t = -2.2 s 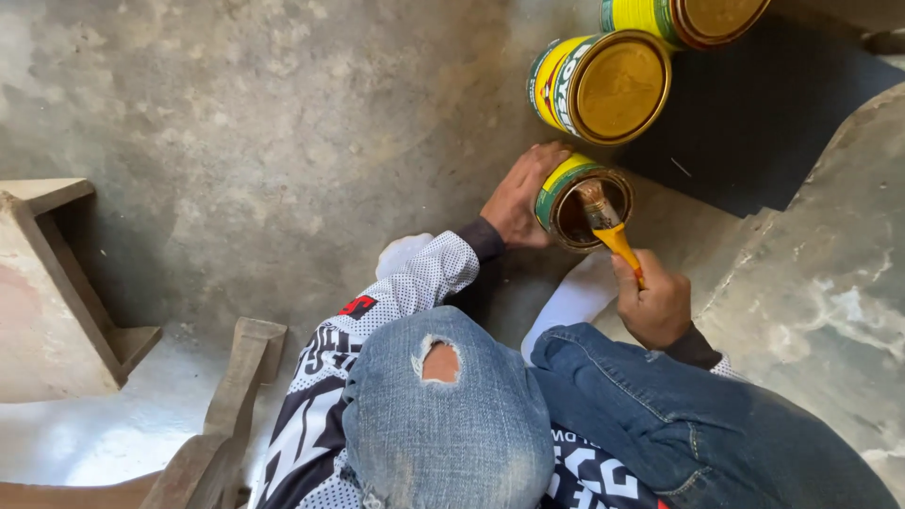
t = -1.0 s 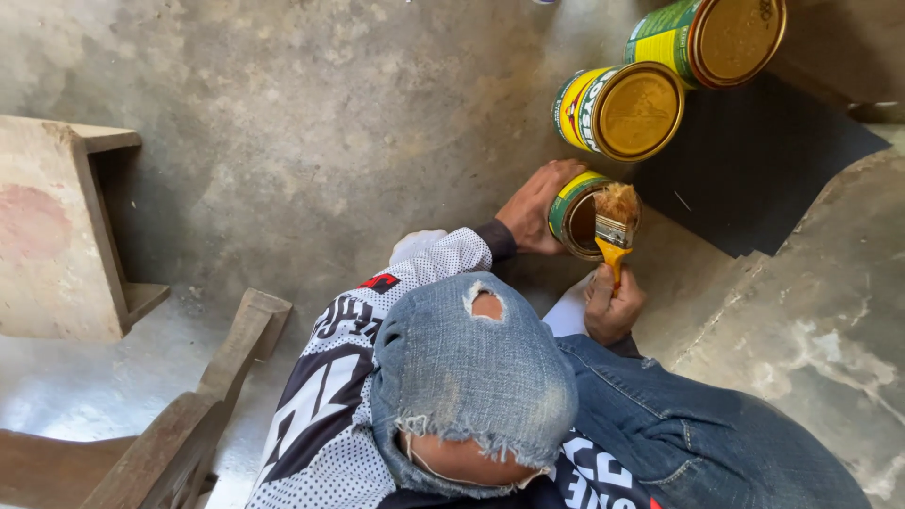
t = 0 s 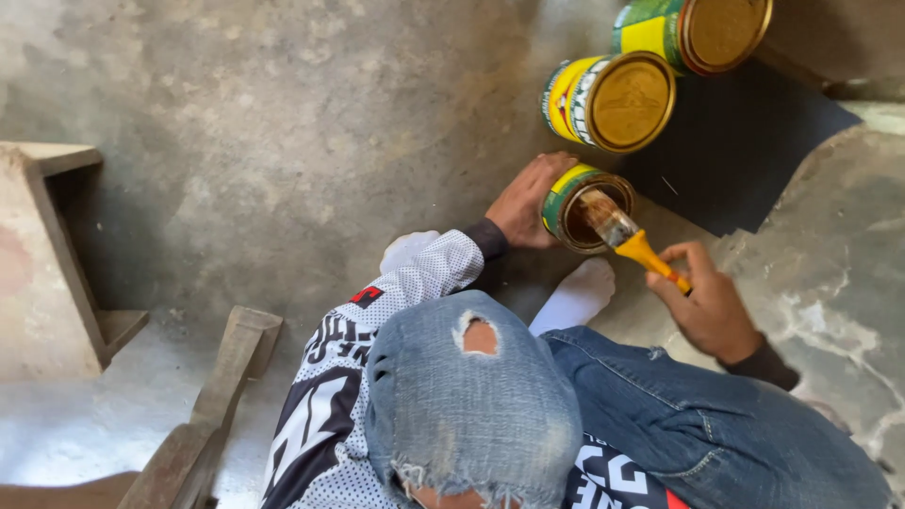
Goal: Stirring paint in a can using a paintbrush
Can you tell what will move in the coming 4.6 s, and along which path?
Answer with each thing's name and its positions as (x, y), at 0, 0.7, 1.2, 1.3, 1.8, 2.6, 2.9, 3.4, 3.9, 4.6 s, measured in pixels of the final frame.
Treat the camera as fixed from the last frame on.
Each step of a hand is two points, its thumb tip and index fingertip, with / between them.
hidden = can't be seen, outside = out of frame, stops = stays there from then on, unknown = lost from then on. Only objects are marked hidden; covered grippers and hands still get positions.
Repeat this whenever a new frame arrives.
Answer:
yellow-handled paintbrush: (632, 245) (724, 238) (618, 215) (616, 210) (619, 211) (612, 211) stops
right hand: (653, 279)/(664, 258) (788, 246)/(758, 241) (651, 240)/(662, 213) (632, 232)/(644, 214) (643, 233)/(653, 220) (636, 231)/(645, 218) (635, 230)/(644, 217) stops

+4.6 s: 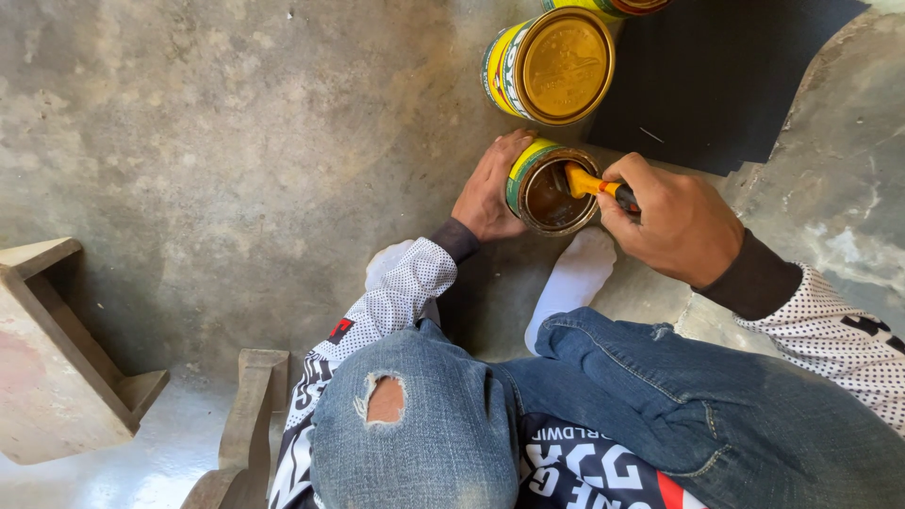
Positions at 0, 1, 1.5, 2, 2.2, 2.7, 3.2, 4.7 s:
yellow-handled paintbrush: (581, 181) (580, 180) (581, 180) (579, 181) (581, 181) (588, 207) (581, 211) (582, 218)
right hand: (608, 197)/(614, 180) (606, 196)/(615, 179) (608, 196)/(617, 179) (605, 196)/(613, 181) (610, 197)/(615, 179) (610, 243)/(625, 229) (589, 237)/(605, 235) (582, 231)/(592, 240)

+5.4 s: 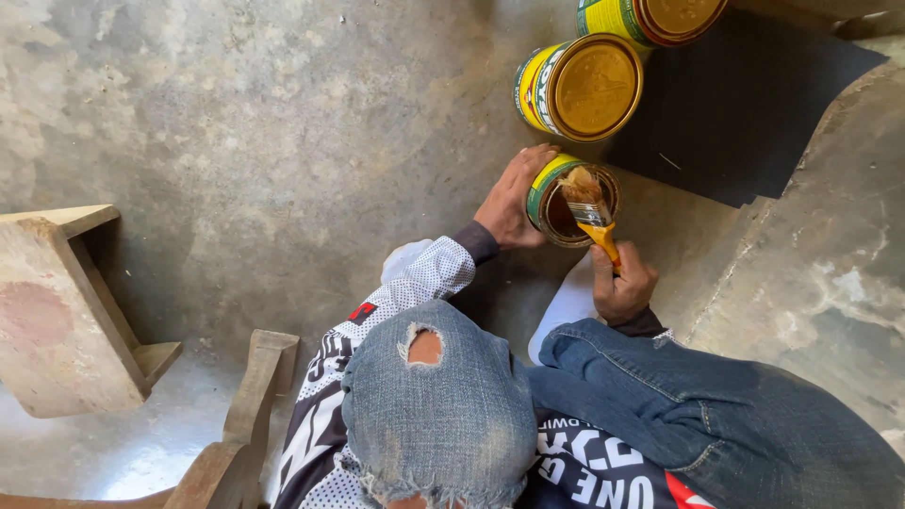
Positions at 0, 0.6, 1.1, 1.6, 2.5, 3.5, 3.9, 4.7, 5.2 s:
yellow-handled paintbrush: (600, 233) (603, 234) (616, 242) (604, 211) (605, 225) (616, 233) (606, 216) (598, 226) (598, 225)
right hand: (598, 247)/(603, 257) (598, 246)/(602, 251) (614, 261)/(632, 270) (633, 232)/(651, 236) (610, 241)/(616, 241) (639, 246)/(629, 279) (626, 221)/(624, 264) (612, 233)/(602, 263) (614, 234)/(601, 261)

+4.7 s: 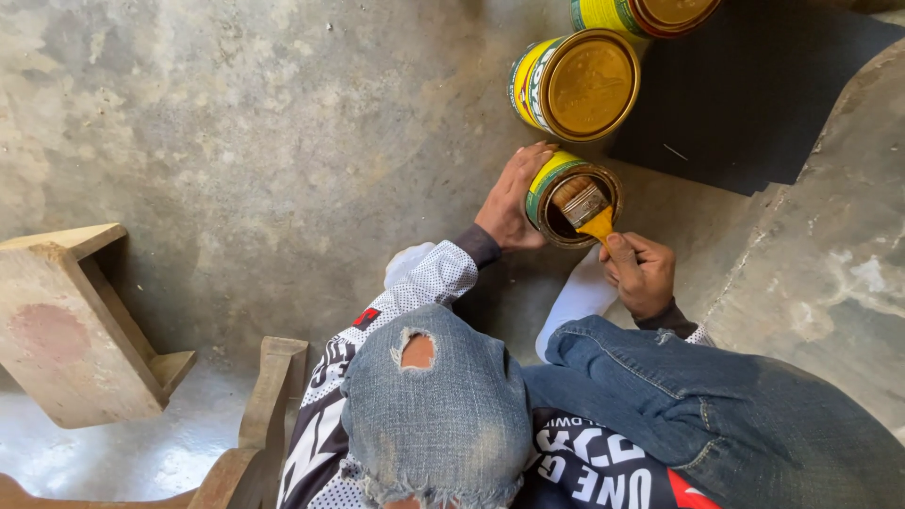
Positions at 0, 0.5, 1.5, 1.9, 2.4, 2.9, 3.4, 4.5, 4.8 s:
yellow-handled paintbrush: (598, 225) (598, 224) (618, 230) (605, 212) (596, 225) (595, 230) (611, 207) (569, 198) (572, 204)
right hand: (613, 232)/(603, 262) (615, 233)/(603, 261) (638, 263)/(647, 237) (626, 243)/(639, 237) (603, 236)/(621, 270) (599, 241)/(611, 278) (647, 231)/(655, 206) (583, 202)/(597, 197) (590, 199)/(595, 197)

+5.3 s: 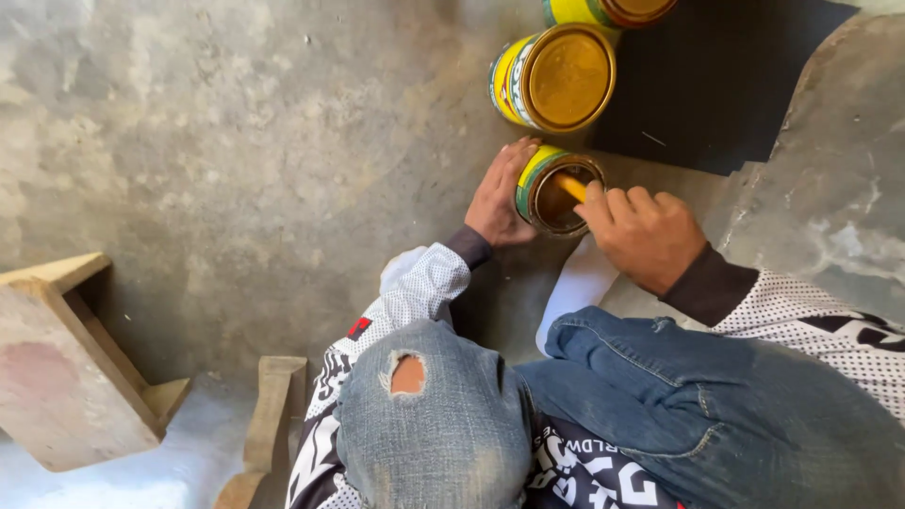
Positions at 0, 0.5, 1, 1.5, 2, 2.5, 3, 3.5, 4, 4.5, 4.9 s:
right hand: (602, 201)/(598, 184) (587, 210)/(580, 191) (569, 217)/(569, 213) (576, 209)/(582, 204) (606, 195)/(626, 190) (550, 212)/(556, 205) (567, 214)/(568, 213) (567, 208)/(573, 211) (575, 193)/(601, 177) (581, 195)/(576, 189) (603, 206)/(599, 197)

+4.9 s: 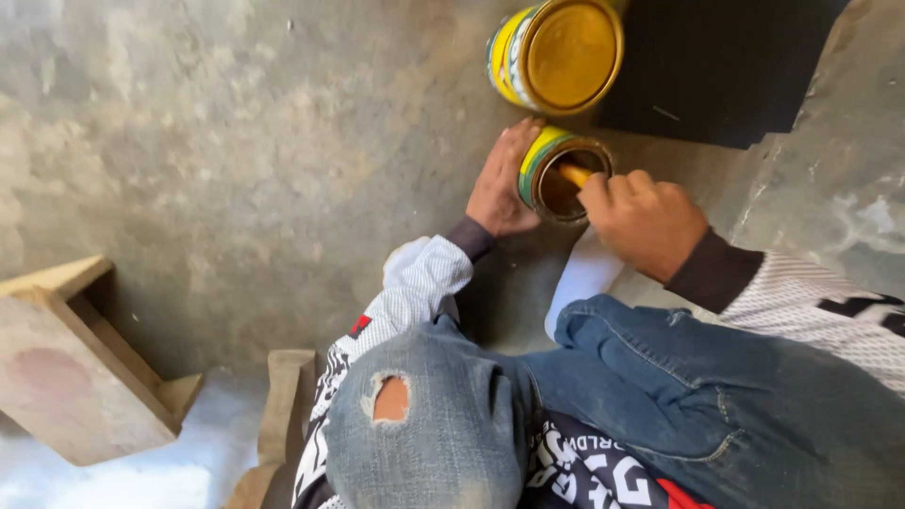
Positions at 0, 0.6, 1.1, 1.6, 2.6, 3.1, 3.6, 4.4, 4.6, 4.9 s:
yellow-handled paintbrush: (574, 174) (569, 165) (594, 171) (620, 178) (562, 165) hidden hidden (598, 173) (610, 174) (596, 175)
right hand: (611, 192)/(606, 182) (585, 190)/(585, 195) (578, 190)/(579, 197) (663, 192)/(661, 171) (610, 190)/(564, 159) (591, 203)/(573, 172) (586, 199)/(581, 191) (633, 188)/(643, 180) (643, 189)/(667, 203) (617, 194)/(637, 186)

